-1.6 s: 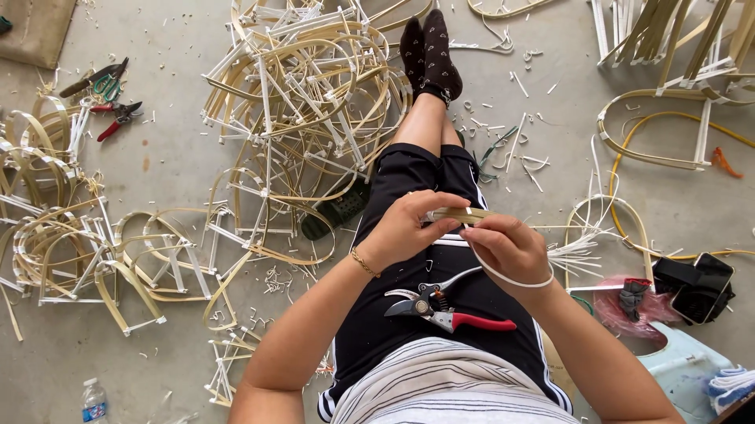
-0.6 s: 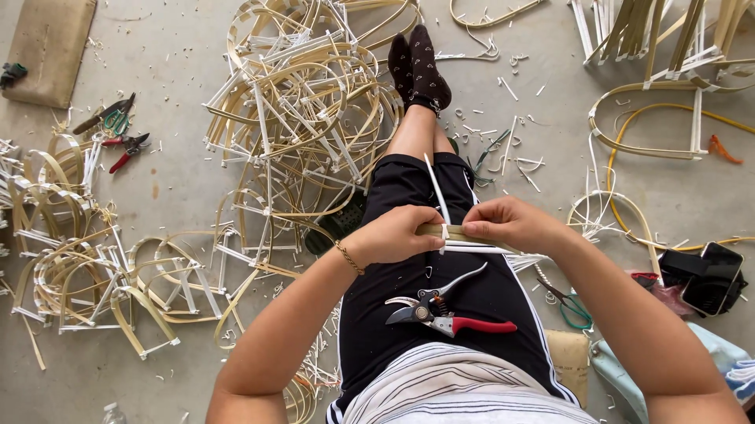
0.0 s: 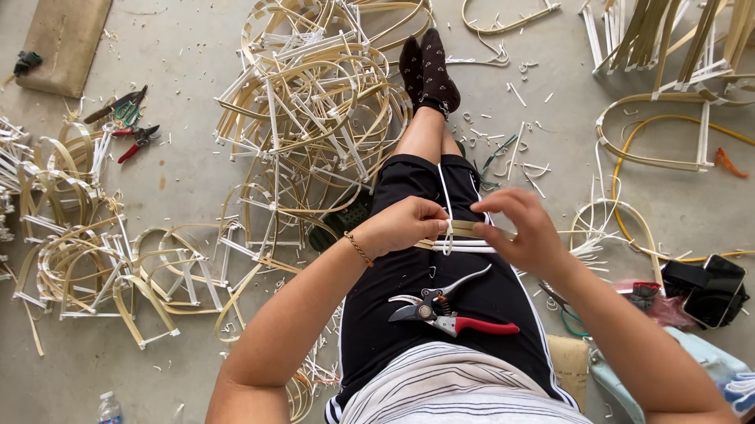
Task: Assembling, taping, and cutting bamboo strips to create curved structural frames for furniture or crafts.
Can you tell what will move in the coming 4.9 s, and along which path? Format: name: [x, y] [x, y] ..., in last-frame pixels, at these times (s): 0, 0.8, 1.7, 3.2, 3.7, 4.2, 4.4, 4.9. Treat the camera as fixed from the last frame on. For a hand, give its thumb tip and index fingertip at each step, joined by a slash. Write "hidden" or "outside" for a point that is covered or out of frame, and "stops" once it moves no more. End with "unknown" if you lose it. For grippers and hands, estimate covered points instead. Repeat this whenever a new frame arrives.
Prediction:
U-shaped bamboo frame with white crossbar: [460, 234] [469, 233] [477, 246] [473, 249] [468, 247] [464, 247] [473, 252] [464, 222]
white binding strip: [446, 206] [488, 293] [454, 234] [461, 156] [435, 186] [490, 299] [478, 146] hidden
left hand: [448, 225]/[448, 231] [455, 237]/[460, 223] [450, 254]/[447, 244] [449, 269]/[451, 242] [449, 256]/[453, 237] [451, 254]/[452, 237] [452, 263]/[454, 243] [412, 193]/[429, 176]
right hand: [473, 233]/[470, 222] [467, 253]/[473, 254] [470, 222]/[470, 243] [450, 198]/[453, 215] [463, 214]/[465, 222] [463, 267]/[470, 258] [461, 209]/[467, 217] [532, 173]/[519, 163]

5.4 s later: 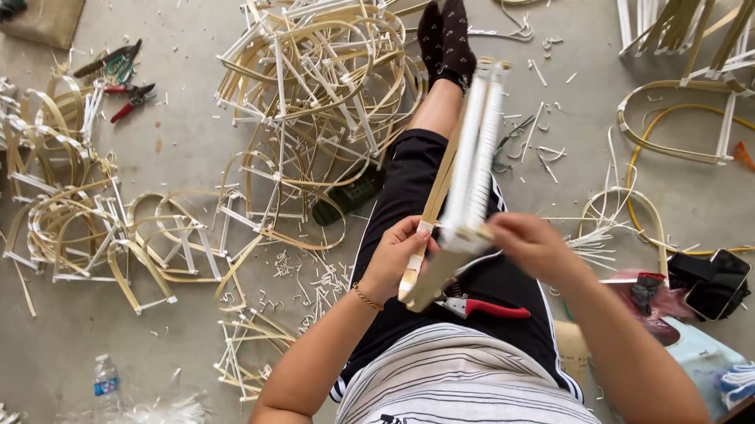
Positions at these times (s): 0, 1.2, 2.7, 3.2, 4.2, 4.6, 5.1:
U-shaped bamboo frame with white crossbar: [458, 188] [474, 194] [496, 196] [477, 192] [497, 184] [353, 135] [275, 163]
white binding strip: hidden [452, 205] [462, 214] [457, 200] [463, 201] [430, 254] [436, 256]
left hand: [425, 231]/[435, 226] [431, 233]/[449, 237] [438, 226]/[451, 238] [432, 224]/[443, 232] [420, 215]/[438, 216] [383, 187]/[400, 185] [376, 189]/[389, 192]
right hand: [495, 237]/[487, 240] [438, 240]/[443, 234] [448, 233]/[451, 226] [442, 225]/[452, 219] [429, 250]/[429, 242] [500, 315]/[497, 323] [489, 297]/[484, 242]

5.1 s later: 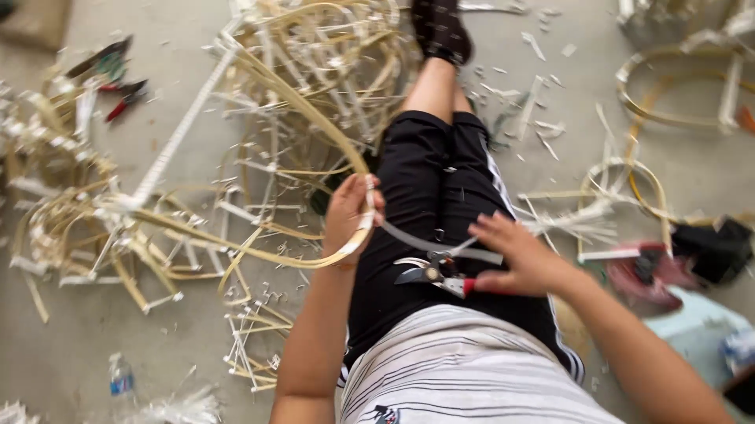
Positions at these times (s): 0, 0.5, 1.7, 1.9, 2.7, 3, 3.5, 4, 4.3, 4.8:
U-shaped bamboo frame with white crossbar: [254, 159] [320, 144] [383, 163] [396, 154] [498, 184] [469, 216] [481, 208] outside stops
white binding strip: [425, 243] [417, 296] [474, 304] [488, 287] hidden hidden hidden hidden hidden hidden
green-handled scissors: [574, 262] [578, 262] [527, 239] [522, 243] [578, 223] stops
left hand: [359, 179]/[373, 181] [432, 194]/[440, 189] [468, 193]/[468, 195] [470, 195]/[472, 199] [434, 210]/[427, 198] [407, 176]/[397, 156] [396, 169]/[398, 171] [367, 119]/[339, 99] [436, 164]/[411, 130] [440, 166]/[419, 134]
right hand: [483, 280]/[475, 225] [585, 281]/[584, 257] [510, 257]/[518, 224] [504, 252]/[514, 226] [563, 201]/[561, 171] [539, 230]/[529, 198] [536, 244]/[530, 202] [593, 186]/[591, 169] [579, 193]/[594, 185] [582, 174]/[595, 170]

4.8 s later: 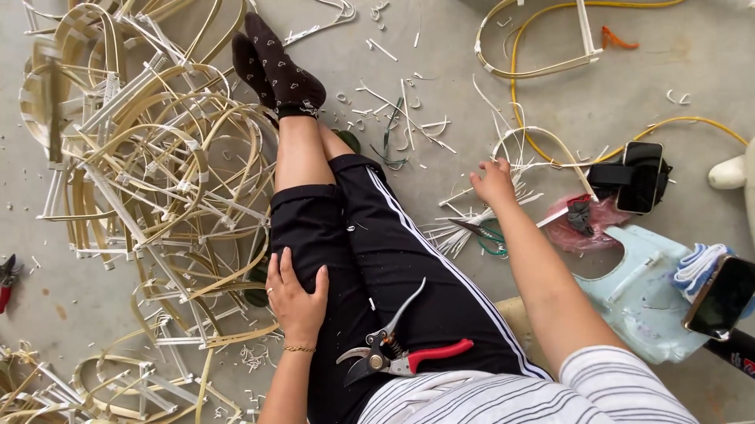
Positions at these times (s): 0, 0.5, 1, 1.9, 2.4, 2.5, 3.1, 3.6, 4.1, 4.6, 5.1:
U-shaped bamboo frame with white crossbar: [543, 174] [518, 156] [338, 280] [330, 309] [359, 283] [372, 277] [359, 334] [328, 325] outside outside outside
pruning shears with red and grey handles: [395, 356] [395, 356] [395, 356] [395, 356] [395, 356] [395, 356] [395, 356] [395, 356] [406, 330] [405, 377] [398, 352]
left hand: [323, 269]/[285, 249] [320, 268]/[281, 249] [238, 329]/[302, 293] [328, 381]/[321, 385] [392, 409]/[367, 390] [319, 414]/[268, 399] [245, 364]/[252, 352] [225, 337]/[248, 331] [286, 367]/[307, 372] [327, 397]/[335, 397] [329, 388]/[344, 393]
right hand: [473, 173]/[483, 161] [526, 178]/[533, 170] [403, 331]/[396, 321] [352, 354]/[357, 340] [393, 271]/[381, 263] [399, 282]/[387, 274] [401, 394]/[387, 370] [382, 384]/[358, 341] [440, 341]/[407, 304] [428, 402]/[415, 375] [434, 395]/[393, 347]

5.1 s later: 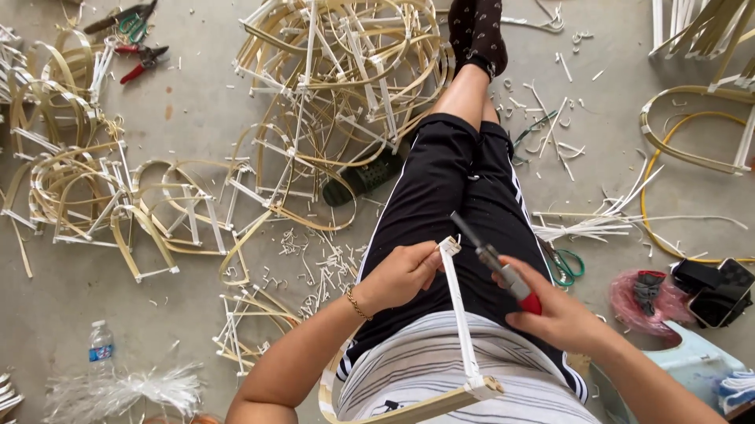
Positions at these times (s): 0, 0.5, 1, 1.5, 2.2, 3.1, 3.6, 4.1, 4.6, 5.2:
U-shaped bamboo frame with white crossbar: [413, 347] [417, 349] [404, 223] [358, 20] [358, 20] [358, 20] [358, 20] hidden hidden hidden
pruning shears with red and grey handles: [501, 271] [490, 279] [524, 256] [564, 246] [565, 238] stops
bunch of U-shaped bamboo frames: [702, 28] [702, 28] [702, 28] [702, 28] outside [593, 100] [581, 157] [565, 127] stops
U-shaped bamboo frame with white crossbar: hidden hidden hidden hidden hidden hidden hidden [660, 154] [515, 170] [538, 134]
left hand: [441, 255]/[440, 271] [448, 256]/[442, 277] [387, 162]/[398, 170] [421, 191]/[402, 156] [415, 215]/[406, 188] [430, 198]/[422, 169] [442, 185]/[433, 157] [457, 201]/[447, 180] [448, 169]/[458, 158] [421, 172]/[417, 155]
right hand: [509, 322]/[495, 267] [497, 322]/[487, 262] [511, 280]/[508, 252] [546, 269]/[579, 261] [689, 38]/outside [617, 174]/[601, 140] [556, 177]/[550, 178] [635, 206]/[611, 201] [547, 275]/[525, 265] [536, 199]/[538, 176]

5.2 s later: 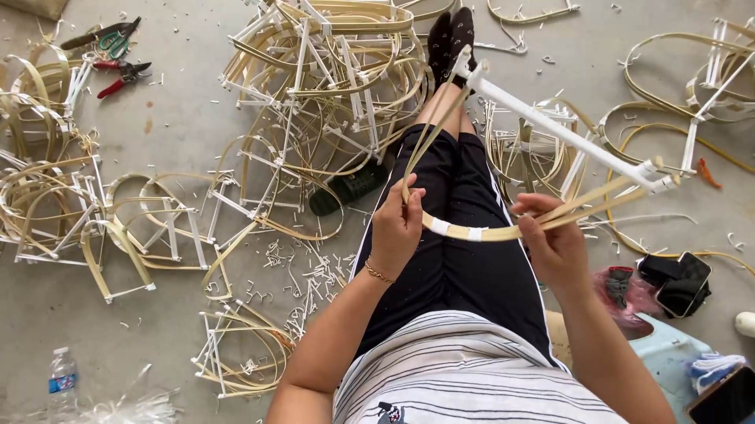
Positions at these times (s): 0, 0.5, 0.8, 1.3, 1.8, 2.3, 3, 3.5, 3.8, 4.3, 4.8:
U-shaped bamboo frame with white crossbar: [525, 159] [460, 196] [408, 218] [454, 188] [458, 222] [469, 233] [463, 237] [462, 270] [438, 266] [426, 292] [448, 283]
left hand: [414, 194]/[411, 178] [411, 193]/[421, 187] [413, 195]/[413, 197] [420, 207]/[425, 216] [405, 182]/[402, 177] [414, 195]/[417, 190] [425, 182]/[448, 178] [481, 203]/[492, 191] [480, 262]/[481, 241] [478, 292]/[472, 284] [486, 281]/[482, 275]
right hand: [524, 220]/[525, 198] [498, 244]/[495, 227] [474, 256]/[478, 243] [488, 234]/[489, 230] [490, 253]/[486, 256] [507, 253]/[496, 251] [494, 245]/[477, 242] [521, 228]/[505, 224] [501, 257]/[493, 285] [484, 282]/[503, 306] [483, 282]/[483, 299]

